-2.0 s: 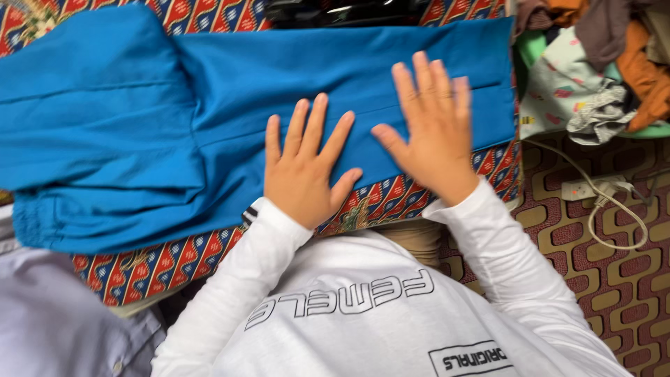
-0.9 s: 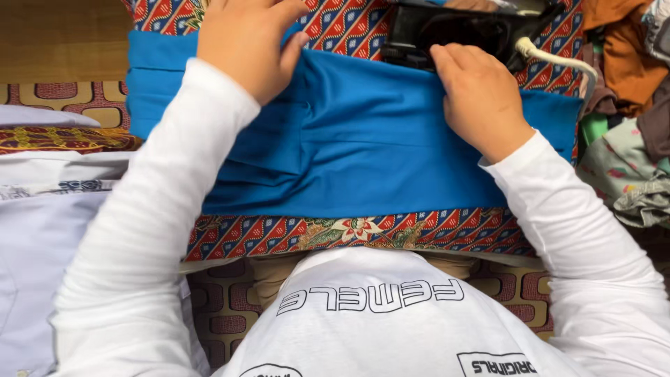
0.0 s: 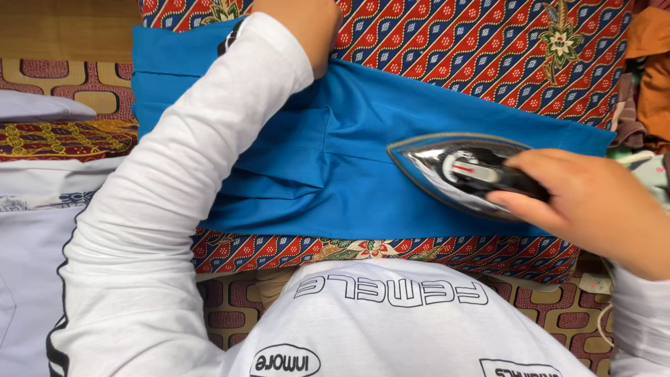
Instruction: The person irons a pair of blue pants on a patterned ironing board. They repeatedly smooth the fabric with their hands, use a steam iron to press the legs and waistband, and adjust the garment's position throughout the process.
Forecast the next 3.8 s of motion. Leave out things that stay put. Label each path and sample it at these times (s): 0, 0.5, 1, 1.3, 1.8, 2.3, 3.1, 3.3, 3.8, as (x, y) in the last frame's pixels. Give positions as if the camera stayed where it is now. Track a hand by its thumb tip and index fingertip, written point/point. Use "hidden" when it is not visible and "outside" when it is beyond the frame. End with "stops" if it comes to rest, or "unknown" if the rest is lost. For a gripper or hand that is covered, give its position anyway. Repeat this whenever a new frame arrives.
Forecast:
blue pants: (351, 152) (333, 158) (332, 166) (335, 177) (351, 183) (350, 183) (354, 168) (356, 167) (350, 169)
black and chrome steam iron: (471, 176) (426, 141) (402, 112) (414, 142) (407, 130) (387, 113) (400, 119) (402, 117) (409, 121)
left hand: (316, 47)/(318, 33) (245, 113)/(249, 68) (295, 203)/(309, 145) (265, 138)/(292, 117) (270, 106)/(296, 82) (268, 169)/(244, 148) (148, 40)/(141, 61) (179, 52)/(181, 74) (164, 46)/(167, 58)
right hand: (495, 201)/(512, 172) (439, 156)/(461, 144) (413, 112)/(435, 104) (431, 148)/(450, 136) (428, 134)/(449, 122) (409, 112)/(433, 98) (432, 127)/(445, 112) (431, 126)/(448, 113) (442, 131)/(452, 111)

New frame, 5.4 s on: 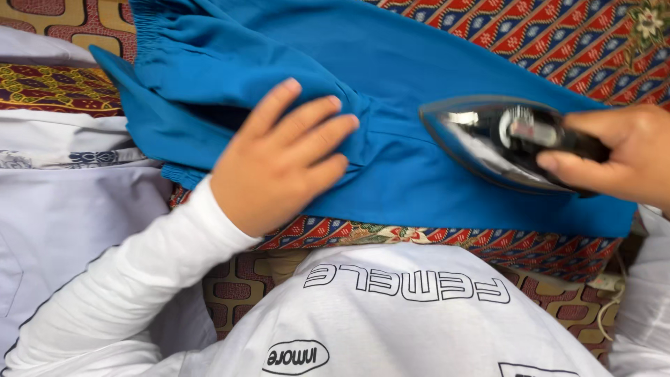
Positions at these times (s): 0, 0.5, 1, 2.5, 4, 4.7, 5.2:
blue pants: (372, 126) (359, 94) (348, 113) (403, 97) (370, 101) stops
black and chrome steam iron: (513, 145) (448, 132) (441, 133) (297, 172) outside outside outside
left hand: (332, 170)/(335, 160) (342, 119)/(348, 88) (340, 90)/(336, 86) (222, 107)/(204, 75) (431, 184)/(434, 145) stops
right hand: (537, 162)/(549, 153) (473, 156)/(487, 134) (462, 151)/(478, 136) (344, 196)/(364, 169) (618, 168)/(642, 190) outside outside/(669, 214)

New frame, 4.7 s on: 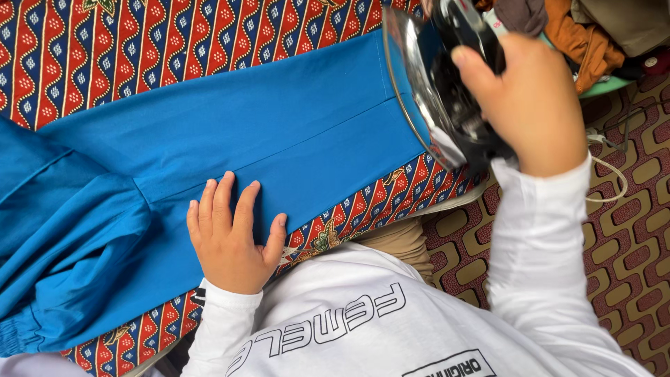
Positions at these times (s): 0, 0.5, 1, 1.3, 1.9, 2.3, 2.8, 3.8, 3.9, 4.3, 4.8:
blue pants: (188, 178) (188, 178) (188, 178) (188, 178) (188, 178) (188, 178) (188, 178) (188, 178) (217, 151) (225, 133) (203, 173)
black and chrome steam iron: (445, 84) (460, 109) (440, 87) (450, 102) (425, 125) outside (256, 10) (213, 57) stops
left hand: (280, 215)/(254, 185) (279, 213)/(252, 182) (280, 210)/(253, 180) (281, 208)/(253, 177) (280, 210)/(254, 180) (282, 215)/(253, 185) (288, 215)/(260, 185) outside outside outside/(7, 218) outside
right hand: (459, 55)/(476, 63) (480, 81)/(490, 103) (469, 50)/(484, 79) (484, 69)/(495, 97) (455, 110)/(469, 106) outside (323, 30)/(310, 11) (323, 173)/(311, 145) (301, 189)/(289, 169) (299, 189)/(289, 175) (309, 168)/(297, 156)

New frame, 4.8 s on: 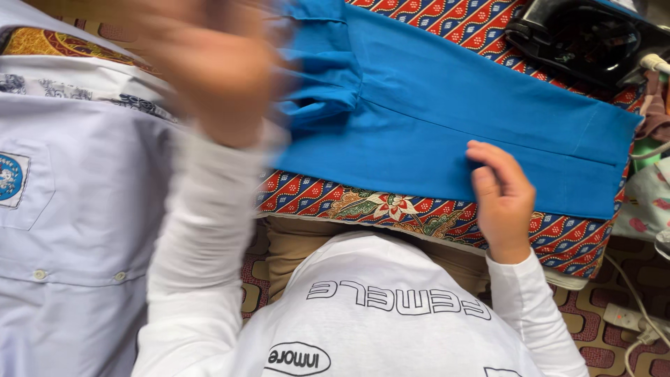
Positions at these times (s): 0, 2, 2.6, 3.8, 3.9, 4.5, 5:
blue pants: (408, 110) (377, 105) (384, 100) (398, 106) (396, 106) (388, 114) (389, 111)
left hand: (282, 6)/outside (321, 119)/(317, 104) (302, 112)/(297, 92) (233, 82)/(211, 66) (233, 79)/(212, 63) (193, 128)/(175, 94) (183, 92)/(154, 45)

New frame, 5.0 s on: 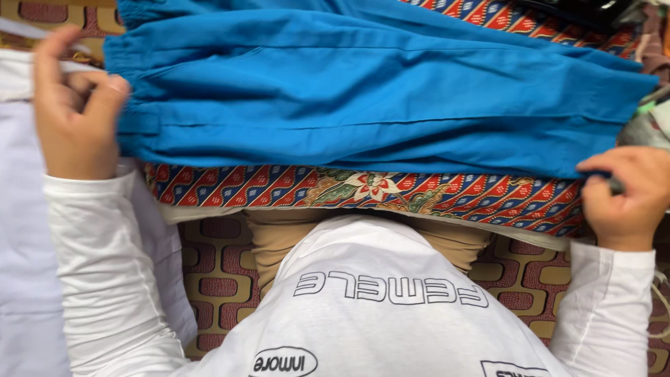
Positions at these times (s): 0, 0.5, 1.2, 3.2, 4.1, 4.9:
blue pants: (361, 89) (354, 96) (356, 81) (360, 97) (358, 131) (357, 139)
black and chrome steam iron: (581, 13) (581, 13) (581, 13) outside (404, 98) (338, 84)
left hand: (122, 92)/(75, 39) (114, 40)/(80, 3) (103, 2)/outside (203, 9)/outside (190, 67)/(156, 72) (187, 47)/(149, 42)
right hand: (607, 171)/(596, 168) (644, 108)/(667, 94) (615, 123)/(629, 109) (539, 35)/(549, 6) (434, 109)/(444, 75) (362, 96)/(385, 61)

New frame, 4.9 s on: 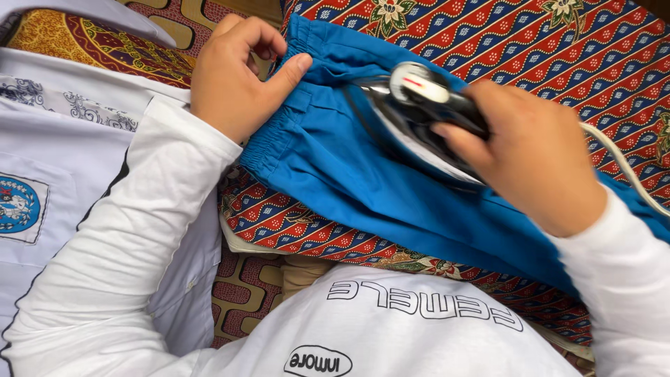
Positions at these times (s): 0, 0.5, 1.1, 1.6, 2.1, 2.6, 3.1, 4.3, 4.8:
blue pants: (408, 173) (412, 167) (409, 158) (401, 139) (408, 142) (405, 135) (411, 142) (412, 128) (409, 132)
black and chrome steam iron: (424, 120) (473, 147) (433, 110) (485, 119) (533, 173) (530, 173) (506, 200) hidden hidden
left hand: (302, 65)/(275, 54) (308, 124)/(257, 120) (269, 109)/(264, 77) (346, 166)/(349, 158) (343, 157)/(341, 152) (347, 155)/(340, 149) (343, 180)/(353, 167) (429, 154)/(426, 147) (412, 156)/(420, 143)
right hand: (442, 135)/(468, 111) (493, 153)/(516, 138) (452, 115)/(482, 103) (507, 124)/(524, 105) (556, 188)/(574, 166) (552, 188)/(568, 172) (535, 219)/(546, 194) unknown

